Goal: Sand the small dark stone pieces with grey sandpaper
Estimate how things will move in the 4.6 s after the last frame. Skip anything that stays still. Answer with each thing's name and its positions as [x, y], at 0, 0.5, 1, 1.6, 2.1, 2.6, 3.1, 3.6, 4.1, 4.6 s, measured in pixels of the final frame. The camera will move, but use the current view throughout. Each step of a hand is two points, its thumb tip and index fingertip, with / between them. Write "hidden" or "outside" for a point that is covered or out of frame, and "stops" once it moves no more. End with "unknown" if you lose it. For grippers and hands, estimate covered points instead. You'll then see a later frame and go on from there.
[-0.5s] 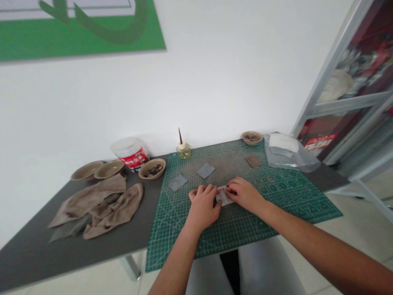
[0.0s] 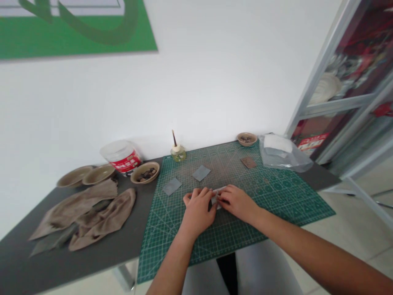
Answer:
worn sandpaper square with pale face and brown back: [216, 198] [220, 198] [219, 200] [219, 199] [219, 202] [223, 199] [224, 197] [216, 167] stops
small dark stone piece: [219, 197] [226, 197] [221, 191] [225, 196] [217, 190] [217, 184] [203, 169] [199, 167] [200, 166] [206, 169]
left hand: [215, 204]/[218, 196] [215, 205]/[218, 196] [215, 204]/[218, 196] [215, 205]/[218, 196] [214, 204]/[217, 194] [213, 187]/[214, 186] [205, 171]/[207, 166] [201, 169]/[200, 168] [202, 168]/[199, 170] [208, 172]/[205, 168]
right hand: [221, 202]/[221, 201] [223, 199]/[224, 201] [219, 196]/[219, 197] [222, 199]/[222, 200] [218, 190]/[217, 190] [220, 183]/[218, 178] [221, 194]/[221, 186] [218, 172]/[218, 172] [215, 161]/[216, 160] [212, 167]/[214, 166]

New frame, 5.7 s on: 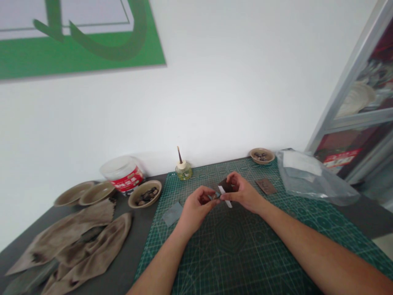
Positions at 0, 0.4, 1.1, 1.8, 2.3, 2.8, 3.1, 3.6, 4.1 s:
left hand: [219, 201]/[215, 196] [220, 205]/[218, 199] [221, 208]/[219, 201] stops
right hand: [223, 200]/[228, 184] [221, 204]/[221, 191] [220, 202]/[221, 197] stops

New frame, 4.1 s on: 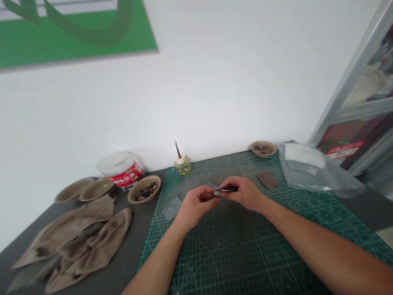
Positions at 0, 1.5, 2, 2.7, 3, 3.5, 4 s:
worn sandpaper square with pale face and brown back: [227, 189] [221, 193] [220, 190] [216, 187] [217, 186] [222, 185] [220, 189]
small dark stone piece: [216, 193] [212, 193] [213, 191] [210, 192] [212, 190] stops
left hand: [219, 201]/[218, 197] [215, 198]/[214, 194] [215, 193]/[211, 191] [213, 195]/[211, 195] [213, 195]/[210, 194] [212, 191]/[211, 188] [212, 193]/[208, 192]
right hand: [222, 197]/[218, 193] [219, 198]/[212, 194] [219, 196]/[209, 189] [217, 197]/[207, 186] [218, 197]/[208, 185] [221, 190]/[213, 179] [218, 195]/[209, 186]

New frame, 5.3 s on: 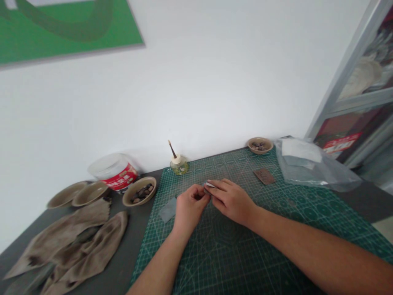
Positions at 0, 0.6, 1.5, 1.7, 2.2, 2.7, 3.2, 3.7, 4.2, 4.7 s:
worn sandpaper square with pale face and brown back: [211, 186] [211, 184] [213, 189] [215, 187] [218, 183] [211, 184] [221, 182] [224, 185] [221, 191] [220, 190]
left hand: [208, 194]/[207, 199] [209, 196]/[207, 201] [213, 195]/[208, 198] [213, 195]/[209, 198] [209, 192]/[204, 196] [209, 195]/[205, 200] [209, 189]/[205, 182] [216, 196]/[214, 189] [215, 197]/[211, 190] [216, 198]/[212, 193]
right hand: [213, 197]/[204, 187] [213, 195]/[205, 185] [215, 195]/[203, 183] [216, 194]/[205, 182] [219, 189]/[209, 177] [214, 195]/[204, 183] [219, 186]/[212, 180] [218, 190]/[217, 186] [218, 196]/[212, 192] [218, 195]/[211, 193]

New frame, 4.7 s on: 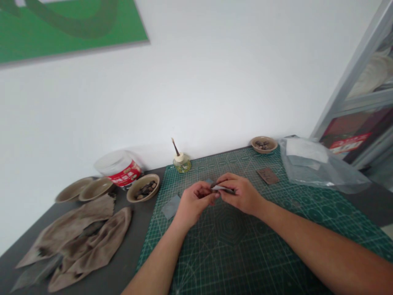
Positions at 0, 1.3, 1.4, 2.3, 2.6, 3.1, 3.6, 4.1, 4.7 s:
worn sandpaper square with pale face and brown back: [223, 188] [224, 190] [224, 189] [229, 178] [229, 213] [235, 240] [234, 227] [226, 230] [227, 231]
small dark stone piece: [215, 192] [215, 193] [215, 192] [207, 186] [205, 188] [226, 224] [238, 220] [232, 230] [235, 229]
left hand: [218, 196]/[215, 192] [218, 197]/[216, 192] [219, 197]/[215, 193] [209, 190]/[208, 184] [208, 192]/[207, 185] [229, 238]/[226, 227] [235, 239]/[239, 233] [225, 242]/[229, 230] [226, 245]/[230, 233]
right hand: [221, 194]/[214, 192] [220, 196]/[215, 194] [221, 195]/[215, 193] [227, 179]/[226, 180] [228, 207]/[227, 199] [234, 233]/[227, 220] [238, 229]/[240, 221] [233, 238]/[233, 237] [236, 235]/[236, 235]

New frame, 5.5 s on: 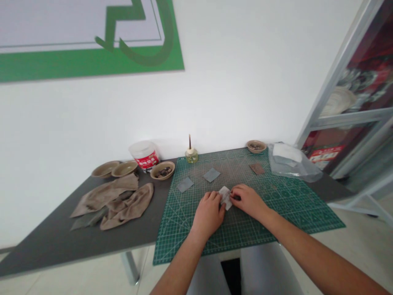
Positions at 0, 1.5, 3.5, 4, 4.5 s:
worn sandpaper square with pale face and brown back: [225, 197] [225, 198] [232, 164] stops
small dark stone piece: [232, 196] [231, 199] [255, 187] stops
left hand: [223, 205]/[226, 200] [222, 205]/[224, 203] [234, 168]/[233, 159] unknown
right hand: [232, 201]/[233, 204] [228, 202]/[230, 204] [256, 191]/[253, 186] stops

